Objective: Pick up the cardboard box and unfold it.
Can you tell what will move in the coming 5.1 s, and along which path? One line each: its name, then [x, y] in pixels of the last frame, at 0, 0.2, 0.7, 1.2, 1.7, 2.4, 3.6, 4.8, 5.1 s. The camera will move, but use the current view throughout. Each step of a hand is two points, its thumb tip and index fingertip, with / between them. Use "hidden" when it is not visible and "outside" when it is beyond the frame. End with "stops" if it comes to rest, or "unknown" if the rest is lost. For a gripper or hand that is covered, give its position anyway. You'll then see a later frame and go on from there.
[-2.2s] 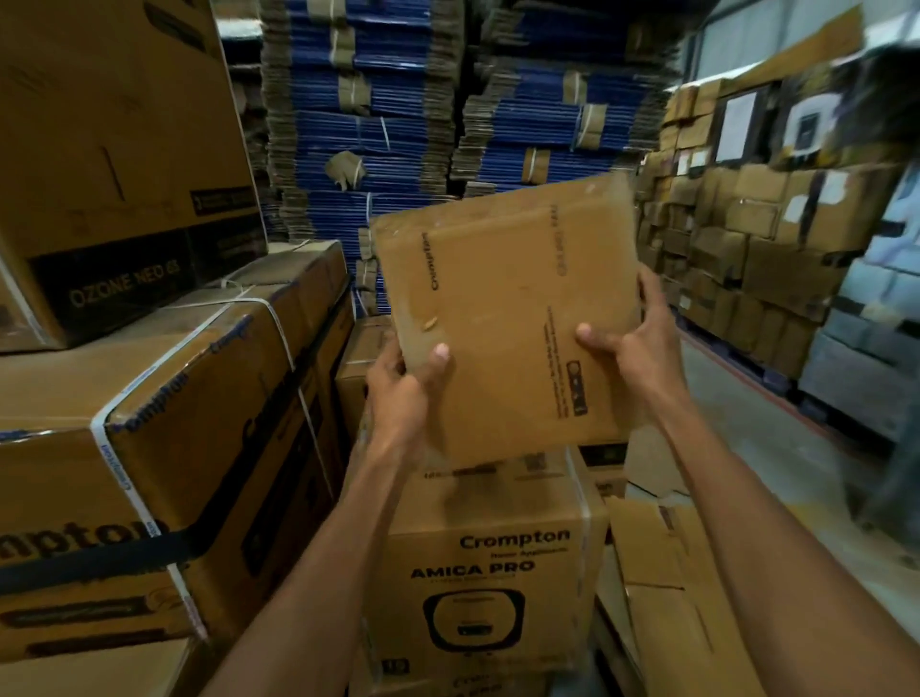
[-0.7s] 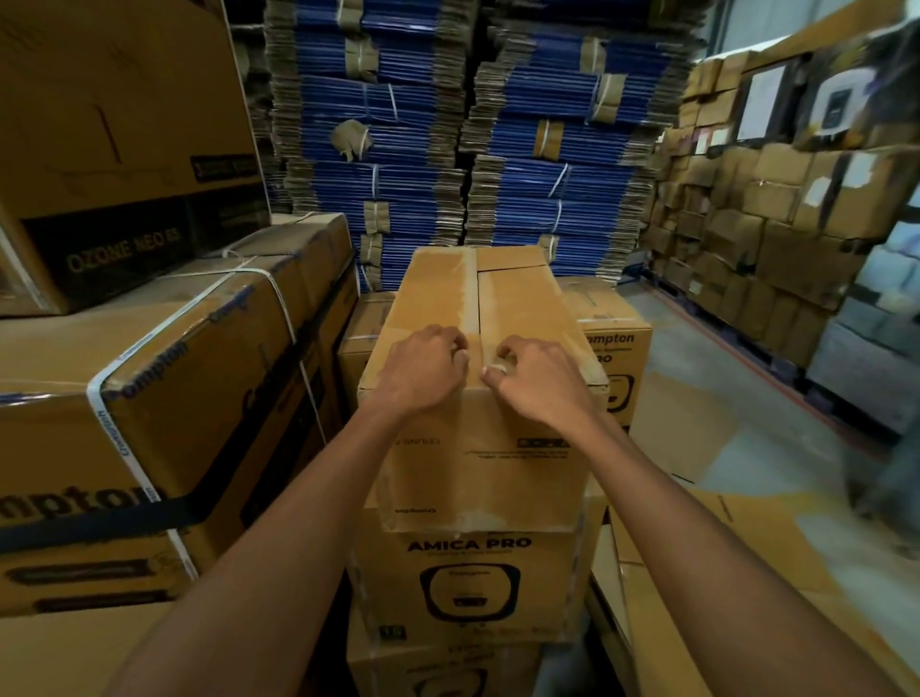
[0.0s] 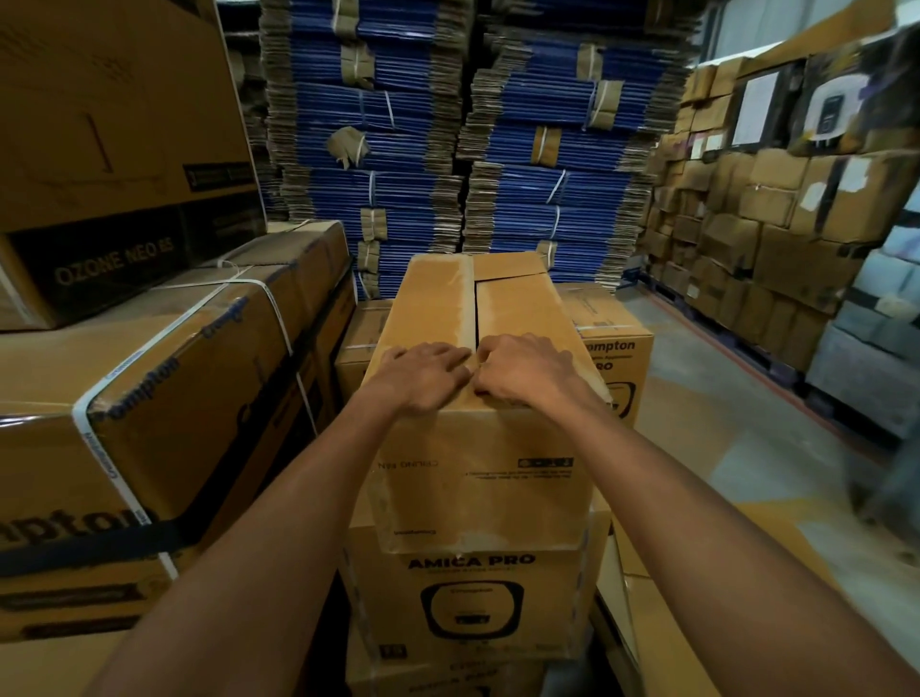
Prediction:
brown Crompton carton with torn tape marks: [482, 391] [482, 391] [492, 393] [500, 397] [496, 393] [497, 400] [486, 412] [554, 403] [559, 404]
left hand: [464, 366]/[466, 347] [465, 366]/[469, 349] [508, 360]/[490, 343] [548, 363]/[523, 342] [549, 316]/[522, 287] [613, 414]/[563, 386] [360, 421]/[405, 353] [521, 413]/[491, 407] [447, 332]/[414, 309]
right hand: [474, 376]/[478, 351] [475, 378]/[476, 357] [516, 349]/[496, 326] [541, 302]/[520, 300] [574, 273]/[550, 269] [568, 395]/[549, 389] [617, 418]/[573, 391] [522, 427]/[524, 392] [524, 426]/[527, 389]

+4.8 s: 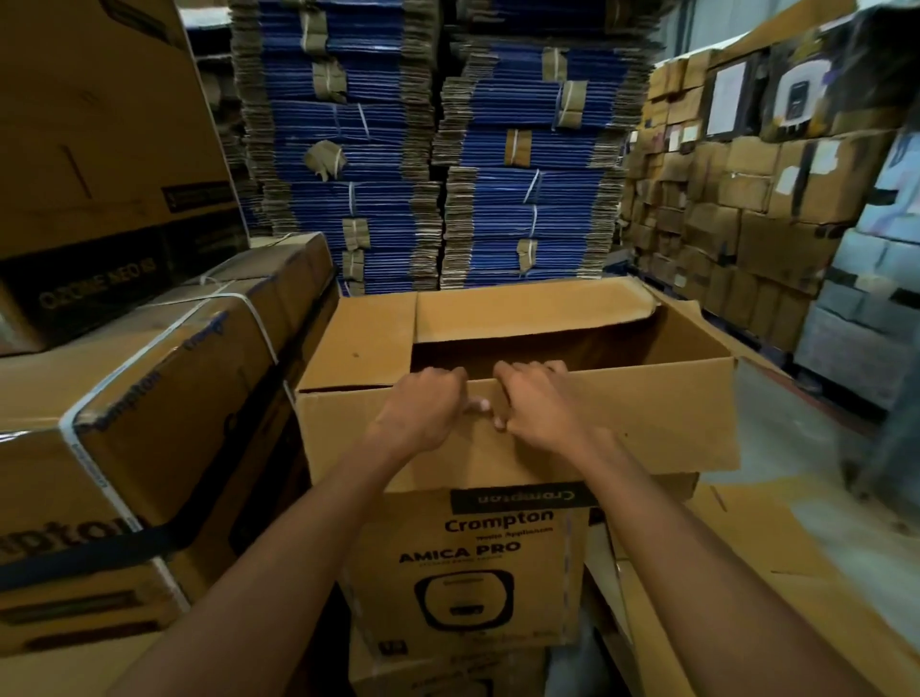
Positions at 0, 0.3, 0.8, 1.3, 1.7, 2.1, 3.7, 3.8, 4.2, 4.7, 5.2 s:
brown Crompton carton with torn tape marks: [517, 391] [522, 391] [523, 389] [513, 381] [511, 383] [518, 381] hidden [506, 395] [473, 337] [491, 377] [488, 387]
left hand: [487, 401]/[460, 398] [410, 330]/[381, 310] [360, 370]/[327, 374] [346, 373]/[322, 371] [343, 382]/[308, 366] [345, 374]/[319, 367] unknown
right hand: [489, 415]/[490, 382] [491, 414]/[493, 379] [463, 364]/[476, 385] [461, 311]/[466, 256] [470, 315]/[472, 274] [480, 333]/[472, 290] unknown

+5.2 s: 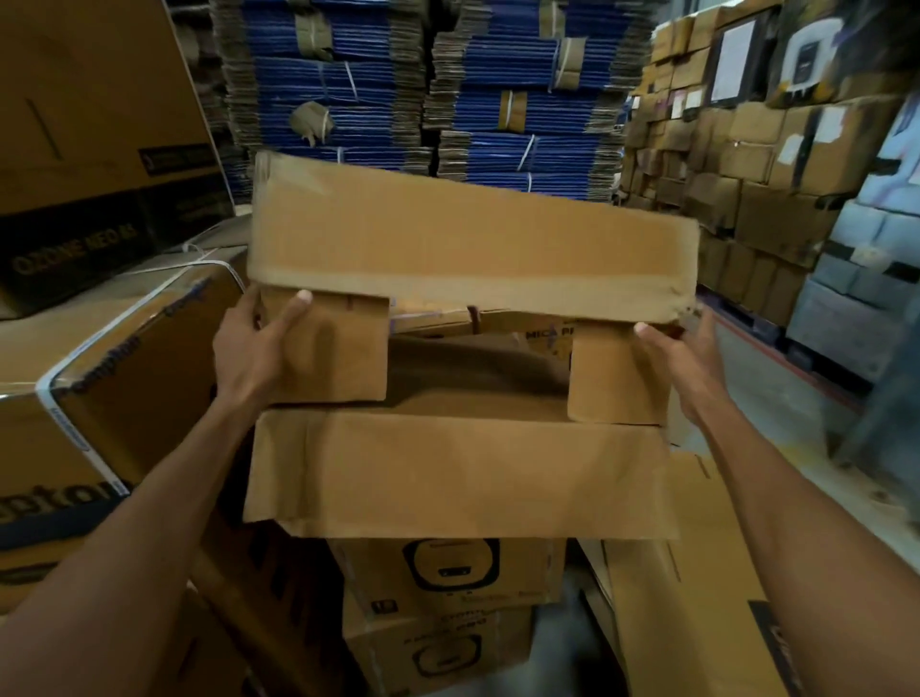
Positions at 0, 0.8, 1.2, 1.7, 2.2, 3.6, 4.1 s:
brown Crompton carton with torn tape marks: [471, 352] [465, 367] [467, 363] [469, 362] [471, 325] [438, 334] [458, 316]
left hand: [301, 290]/[270, 278] [319, 347]/[266, 312] [310, 258]/[252, 228] [350, 258]/[303, 218] [365, 303]/[323, 246] [249, 348]/[252, 396] [285, 330]/[286, 380]
right hand: [633, 324]/[679, 302] [442, 391]/[452, 374] [437, 410]/[459, 406] [441, 420]/[465, 417] [441, 395]/[461, 388] [536, 336]/[542, 329] [640, 315]/[663, 312]

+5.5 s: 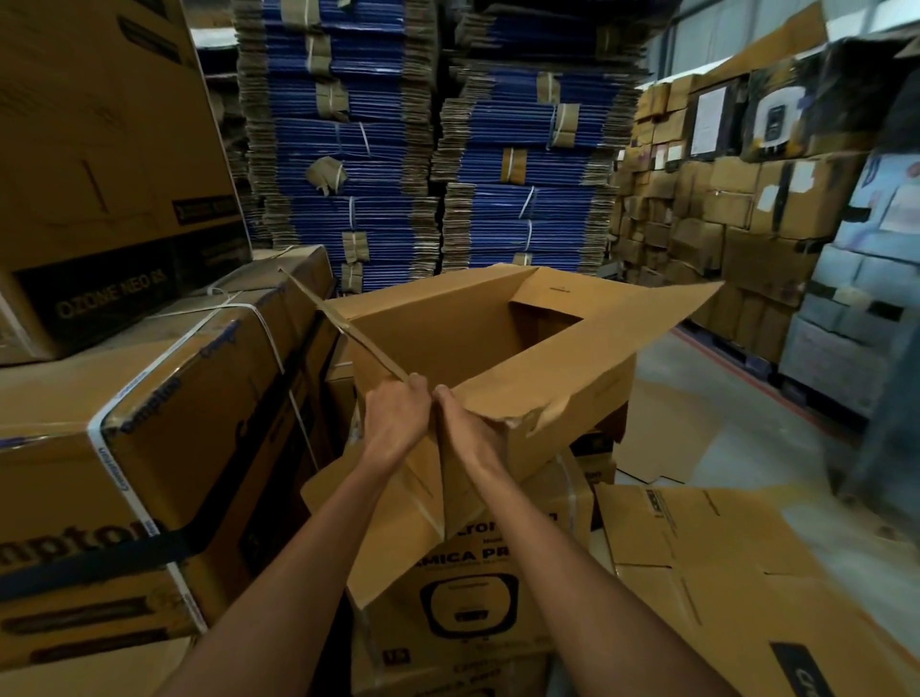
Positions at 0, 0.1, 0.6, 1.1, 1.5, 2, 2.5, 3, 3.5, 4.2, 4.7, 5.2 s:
brown Crompton carton with torn tape marks: [482, 395] [482, 390] [486, 355] [488, 368] [501, 380] [506, 380] [515, 378] [526, 376] [516, 358] [481, 371] [473, 389] [538, 421]
left hand: [415, 371]/[430, 407] [428, 367]/[441, 409] [412, 364]/[422, 404] [411, 392]/[420, 437] [423, 415]/[436, 452] [423, 413]/[435, 451] [440, 411]/[445, 456] [449, 411]/[455, 447] [446, 386]/[445, 372] [443, 383]/[457, 393] [439, 358]/[458, 375] [486, 440]/[491, 424]
right hand: [435, 382]/[435, 401] [446, 374]/[470, 371] [495, 368]/[511, 337] [571, 349]/[581, 348] [601, 350]/[613, 349] [678, 294]/[702, 276] [669, 330]/[711, 307] [680, 323]/[711, 319] [430, 518]/[424, 523] [461, 390]/[440, 407] [389, 421]/[395, 437] [652, 513]/[628, 511]

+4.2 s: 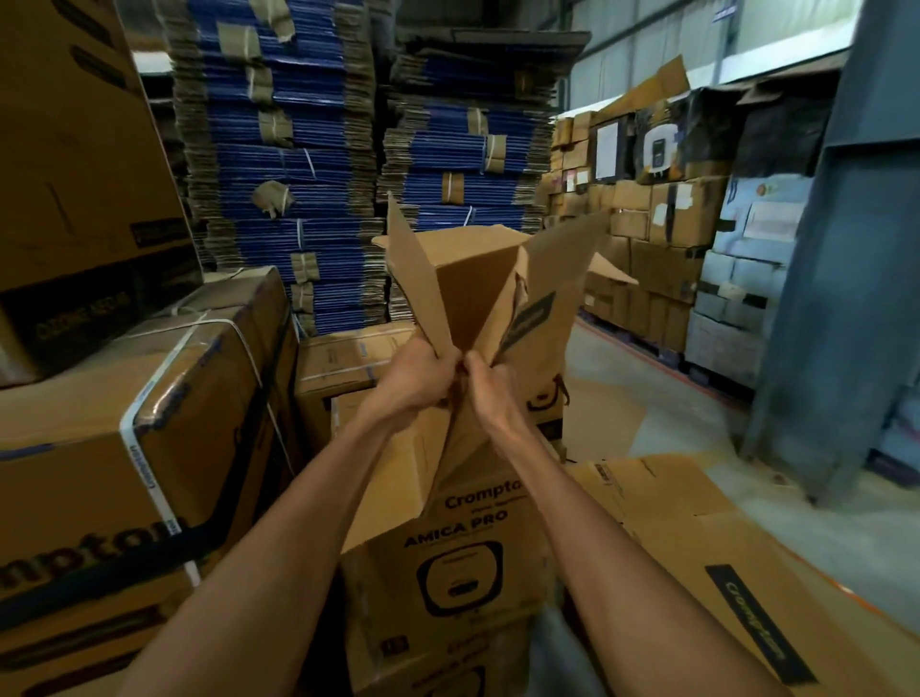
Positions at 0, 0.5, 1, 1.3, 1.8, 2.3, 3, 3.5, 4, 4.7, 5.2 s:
brown Crompton carton with torn tape marks: [467, 352] [457, 365] [501, 389] [535, 398] [707, 439] [723, 561] [706, 604] [696, 558] stops
left hand: [454, 351]/[463, 360] [460, 325]/[464, 345] [488, 395]/[488, 386] [523, 415]/[510, 403] [665, 470]/[642, 452] [739, 615]/[714, 607] outside [735, 694]/[753, 696] [520, 610]/[520, 605] outside unknown
right hand: [469, 354]/[453, 370] [424, 377]/[424, 394] [615, 429]/[597, 438] [713, 436]/[695, 438] [914, 488]/[896, 481] outside/[911, 630] outside outside [584, 577]/[571, 569] outside outside

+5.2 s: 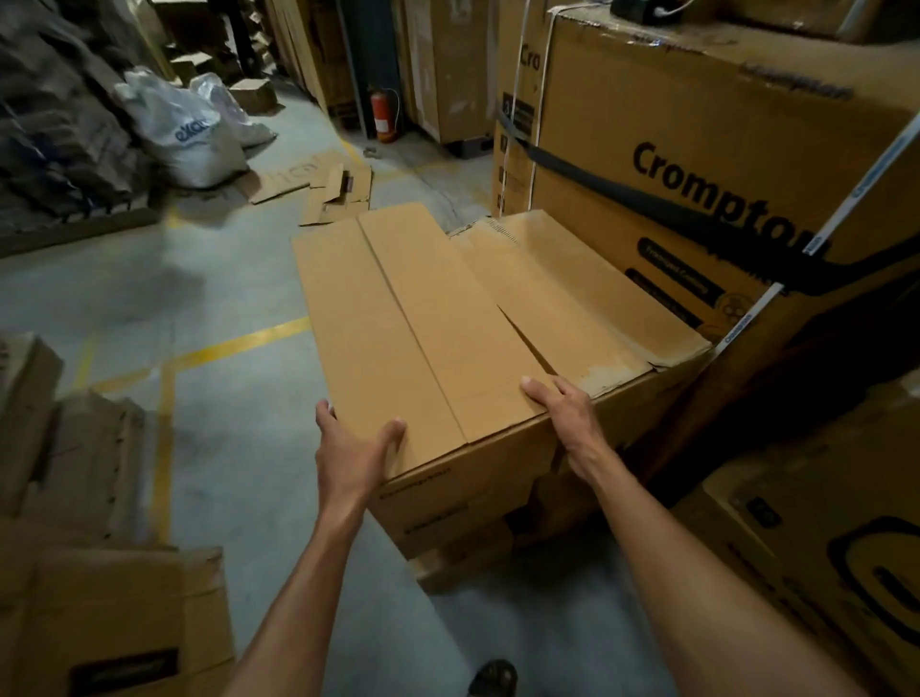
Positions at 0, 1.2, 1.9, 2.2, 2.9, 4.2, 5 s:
closed brown Crompton carton: [424, 366] [739, 254] outside outside outside outside outside

